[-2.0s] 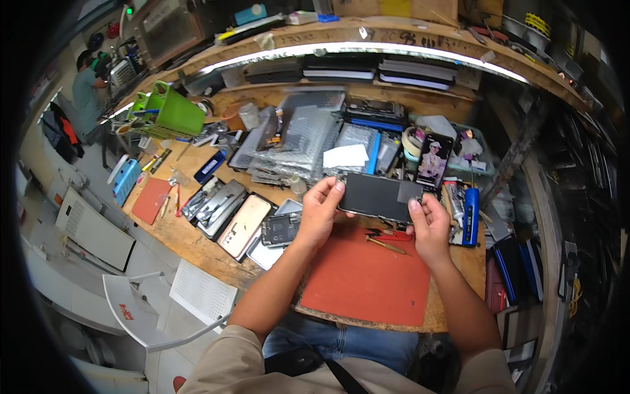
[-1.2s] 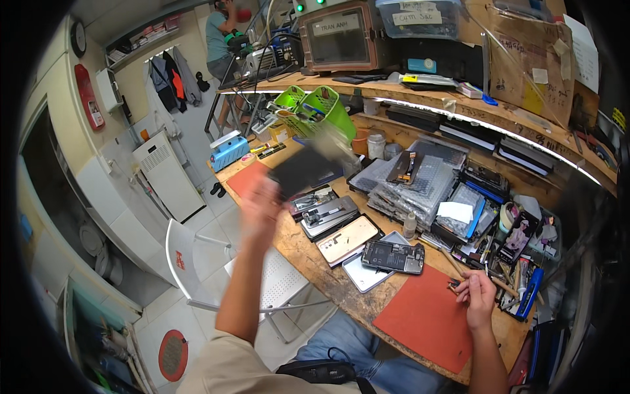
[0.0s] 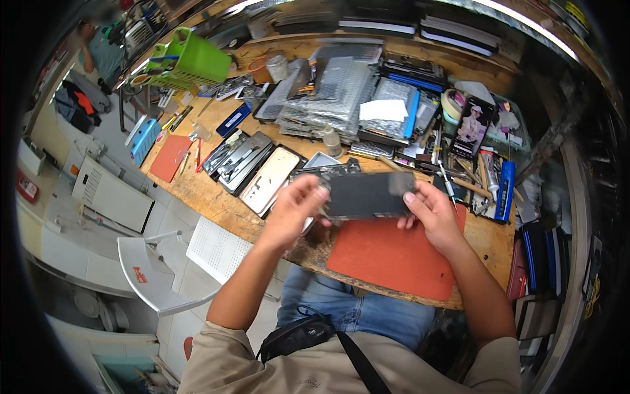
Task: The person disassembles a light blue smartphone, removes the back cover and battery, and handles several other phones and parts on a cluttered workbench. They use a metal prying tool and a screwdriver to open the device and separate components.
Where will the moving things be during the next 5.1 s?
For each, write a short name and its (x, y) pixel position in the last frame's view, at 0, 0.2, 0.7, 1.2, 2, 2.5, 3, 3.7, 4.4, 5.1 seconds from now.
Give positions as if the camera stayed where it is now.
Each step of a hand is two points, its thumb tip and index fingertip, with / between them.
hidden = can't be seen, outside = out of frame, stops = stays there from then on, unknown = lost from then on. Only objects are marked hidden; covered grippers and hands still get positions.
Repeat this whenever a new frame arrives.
black phone screen assembly: (366, 195) (322, 154) (318, 161) (332, 182) (340, 180) (227, 140) (143, 165) (185, 153) (311, 187) (306, 188)
opened black phone body: (328, 172) (328, 172) (328, 172) (331, 188) (340, 185) (228, 143) (144, 167) (185, 154) (311, 189) (307, 190)
silver metal tray: (317, 165) (317, 165) (317, 165) (317, 165) (317, 165) (317, 165) (317, 165) (317, 165) (317, 165) (312, 193)
left hand: (324, 190)/(324, 192) (282, 162)/(283, 157) (282, 174)/(282, 171) (302, 210)/(314, 173) (315, 202)/(332, 165) (230, 161)/(218, 140) (154, 146)/(148, 157) (193, 169)/(183, 162) (311, 218)/(291, 189) (324, 221)/(293, 186)
right hand: (406, 196)/(395, 191) (404, 195)/(396, 191) (401, 200)/(394, 201) (398, 206)/(393, 208) (393, 212)/(391, 212) (397, 214)/(394, 214) (401, 213)/(399, 213) (397, 219)/(396, 217) (392, 226)/(392, 222) (393, 223)/(394, 220)

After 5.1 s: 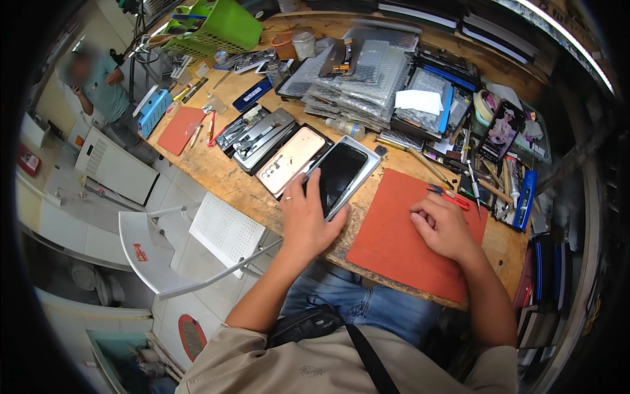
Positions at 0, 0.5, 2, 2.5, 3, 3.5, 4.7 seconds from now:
black phone screen assembly: (337, 175) (335, 178) (172, 130) (181, 122) (174, 128) stops
opened black phone body: (337, 177) (335, 180) (172, 131) (181, 122) (174, 129) stops
silver metal tray: (338, 180) (338, 181) (173, 132) (182, 123) (176, 129) stops
black display panel with white label: (264, 138) (264, 138) (264, 138) (264, 138) (269, 135) (250, 119) (428, 205)
left hand: (343, 210)/(314, 170) (344, 211)/(315, 172) (180, 139)/(166, 137) (185, 128)/(170, 128) (259, 148)/(255, 131) (234, 122)/(231, 126) (302, 215)/(303, 201)
right hand: (415, 218)/(415, 215) (418, 218)/(418, 212) (421, 219)/(423, 217) (426, 225)/(427, 221) (423, 219)/(425, 215) (412, 225)/(415, 218) (433, 206)/(424, 199)

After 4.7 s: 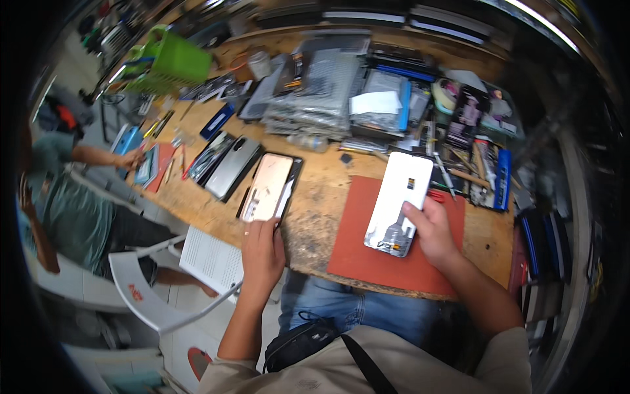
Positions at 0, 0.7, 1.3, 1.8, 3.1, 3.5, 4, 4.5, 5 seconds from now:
black display panel with white label: (399, 204) (417, 181) (427, 166) (428, 146) (262, 173) (251, 176) (263, 179) (259, 186) (259, 186)
rose gold phone on black tray: (269, 188) (316, 193) stops
opened phone with exposed circuitry: (210, 158) (210, 158) (210, 158) (210, 158) (210, 158) (210, 158) (210, 158) (210, 158) (232, 163)
left hand: (278, 234)/(277, 221) (402, 187)/(402, 170) (411, 199)/(413, 180) (418, 177)/(413, 158) (273, 208)/(273, 195) (261, 209)/(246, 187) (255, 202)/(252, 183) (254, 179)/(247, 169) (240, 181)/(223, 161)
right hand: (405, 204)/(396, 199) (410, 195)/(401, 186) (464, 170)/(442, 179) (432, 189)/(429, 185) (331, 241)/(325, 226) (403, 263)/(402, 254) (398, 267)/(398, 259) stops

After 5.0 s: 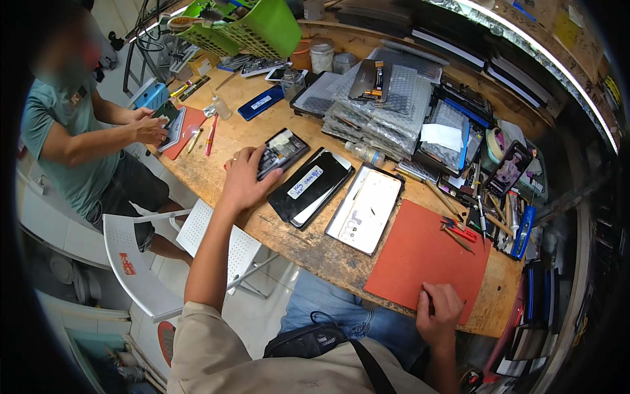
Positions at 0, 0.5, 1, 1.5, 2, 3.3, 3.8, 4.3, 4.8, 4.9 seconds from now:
opened phone with exposed circuitry: (280, 154) (279, 169) stops
blue phone with white label: (261, 102) (266, 99) (266, 129) (264, 138) stops
small clear bottle: (366, 153) (366, 153) (366, 153) (366, 153) (366, 153) (366, 153) (352, 145) (304, 123) (303, 118) (306, 117)
left hand: (277, 172)/(261, 147) (263, 105)/(255, 96) (264, 139)/(256, 126) (400, 373)/(470, 362) (430, 382)/(480, 360) (338, 145)/(342, 139) (335, 136)/(337, 133) (298, 112)/(299, 107) (307, 127)/(295, 108) (316, 130)/(301, 109)

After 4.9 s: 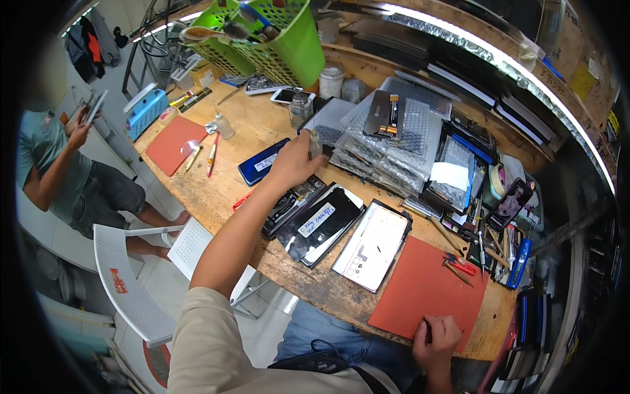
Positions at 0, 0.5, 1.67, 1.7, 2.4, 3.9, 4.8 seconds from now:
left hand: (323, 158)/(308, 135) (266, 127)/(260, 118) (279, 109)/(273, 91) (275, 110)/(266, 91) outside (423, 313)/(422, 309) (426, 312)/(425, 309)
right hand: (425, 326)/(428, 320) (428, 329)/(432, 324) (418, 325)/(423, 322) (416, 325)/(422, 322) (394, 334)/(399, 329) (453, 135)/(450, 122) (449, 126)/(447, 116)

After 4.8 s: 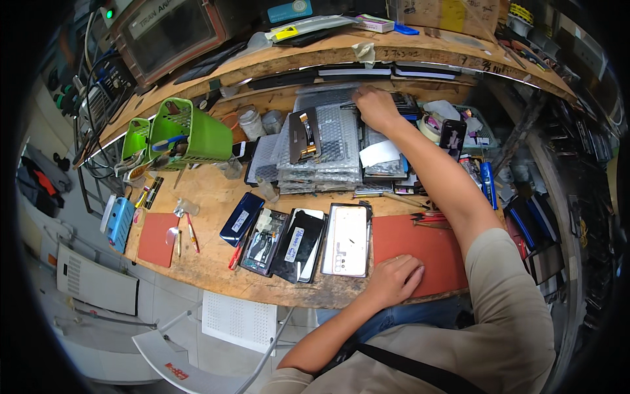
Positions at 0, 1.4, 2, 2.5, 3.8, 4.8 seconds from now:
white paper slip: (379, 154) (379, 154) (379, 154) (379, 154) (389, 140) hidden
small bubble wrap packet: (380, 148) (380, 148) (380, 148) (380, 148) (383, 136) (401, 165)
left hand: (420, 269)/(419, 267) (342, 178)/(339, 152) (445, 228)/(452, 221) (456, 233)/(458, 225) (407, 183)/(409, 179) (391, 178)/(392, 159)
right hand: (364, 107)/(358, 100) (506, 341)/(480, 348) (562, 343)/(559, 354) (500, 204)/(500, 196) (401, 144)/(399, 134) (434, 187)/(430, 188)

